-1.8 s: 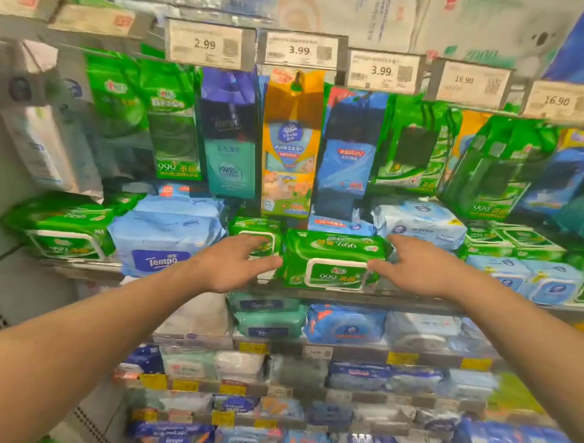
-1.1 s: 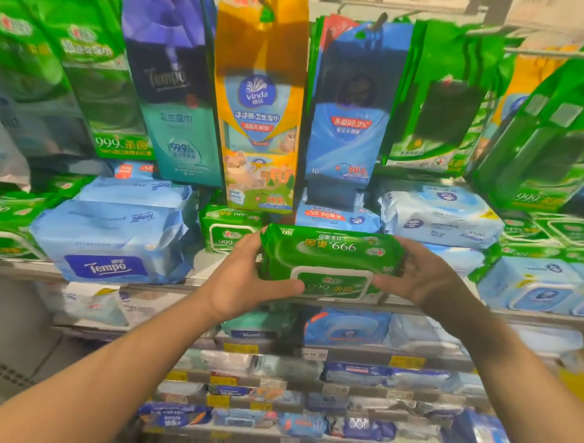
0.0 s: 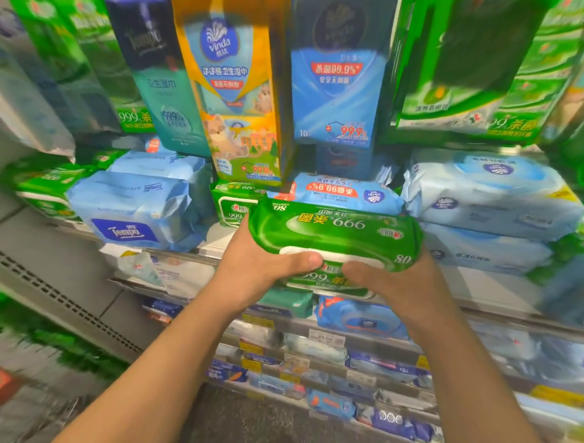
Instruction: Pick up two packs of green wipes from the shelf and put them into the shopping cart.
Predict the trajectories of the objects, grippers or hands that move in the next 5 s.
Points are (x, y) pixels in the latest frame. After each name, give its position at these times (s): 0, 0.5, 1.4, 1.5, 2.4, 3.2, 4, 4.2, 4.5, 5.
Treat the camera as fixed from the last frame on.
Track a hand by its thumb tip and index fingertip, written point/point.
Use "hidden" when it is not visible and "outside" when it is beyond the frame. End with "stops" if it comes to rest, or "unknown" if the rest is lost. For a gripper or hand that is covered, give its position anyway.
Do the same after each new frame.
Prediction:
green wipes pack bunched with a blue pack: (334, 237) (289, 281) outside outside outside outside outside outside outside outside
left hand: (319, 256)/(305, 220) (267, 308)/(250, 256) outside unknown
right hand: (345, 278)/(359, 230) (303, 330)/(313, 268) outside unknown

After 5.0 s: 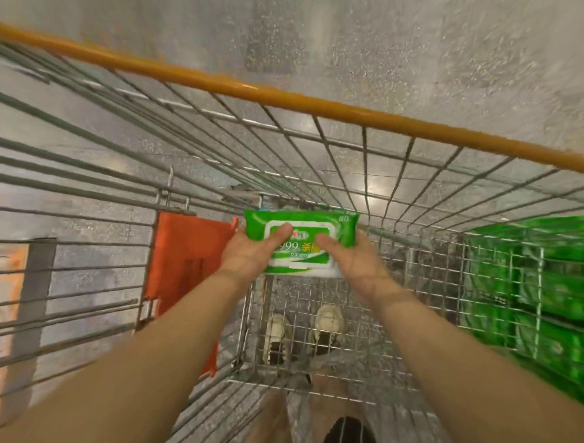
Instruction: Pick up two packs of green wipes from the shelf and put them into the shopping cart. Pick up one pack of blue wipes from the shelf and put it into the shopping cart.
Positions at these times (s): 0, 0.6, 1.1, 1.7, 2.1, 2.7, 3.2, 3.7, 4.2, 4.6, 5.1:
green wipes pack bunched with a blue pack: (300, 242) (288, 249) stops
left hand: (296, 222)/(267, 231) (325, 248)/(256, 177) unknown
right hand: (312, 242)/(322, 234) (378, 245)/(410, 211) unknown

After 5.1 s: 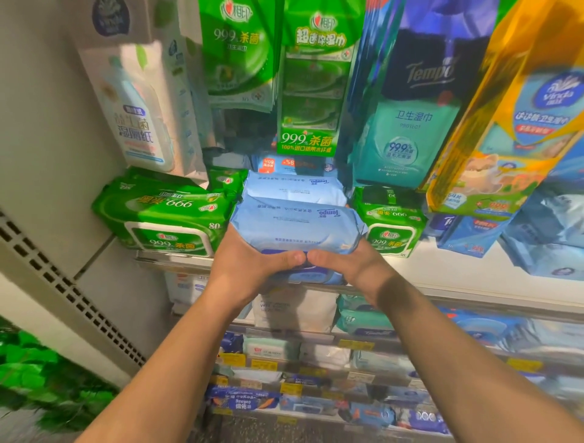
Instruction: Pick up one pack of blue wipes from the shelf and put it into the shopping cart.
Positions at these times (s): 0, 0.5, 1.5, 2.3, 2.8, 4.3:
light blue Tempo wipes packs: (297, 228) (310, 243) outside hidden outside outside
left hand: (304, 261)/(284, 214) (311, 269)/(291, 220) outside unknown
right hand: (309, 257)/(308, 227) (322, 266)/(315, 235) outside unknown

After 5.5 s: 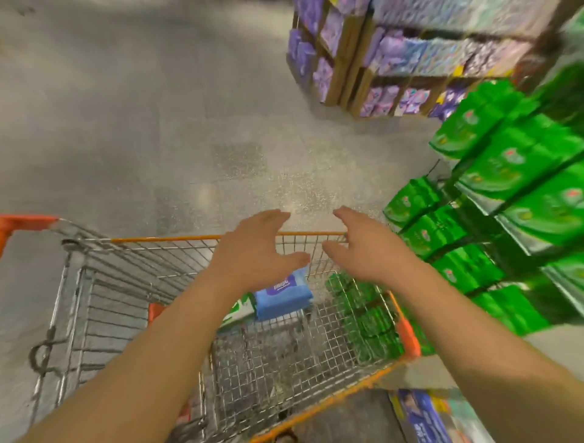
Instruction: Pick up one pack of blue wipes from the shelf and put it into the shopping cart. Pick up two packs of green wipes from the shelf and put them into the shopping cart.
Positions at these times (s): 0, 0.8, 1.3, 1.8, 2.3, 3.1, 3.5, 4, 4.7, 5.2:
left hand: (308, 253)/(289, 207) outside outside outside outside outside outside outside outside outside
right hand: (320, 241)/(333, 206) outside outside outside outside outside outside outside outside outside

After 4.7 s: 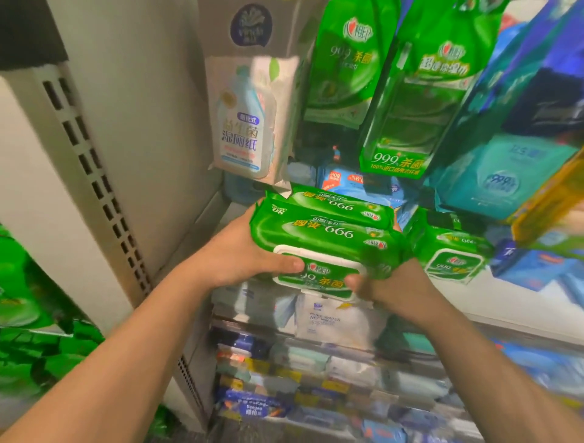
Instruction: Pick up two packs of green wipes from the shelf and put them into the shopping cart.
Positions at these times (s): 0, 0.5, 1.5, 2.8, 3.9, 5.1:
pair of green wipes packs: (328, 245) (374, 304) hidden outside outside hidden
left hand: (302, 270)/(293, 216) (349, 345)/(336, 278) unknown
right hand: (347, 279)/(362, 248) (401, 349)/(413, 336) unknown

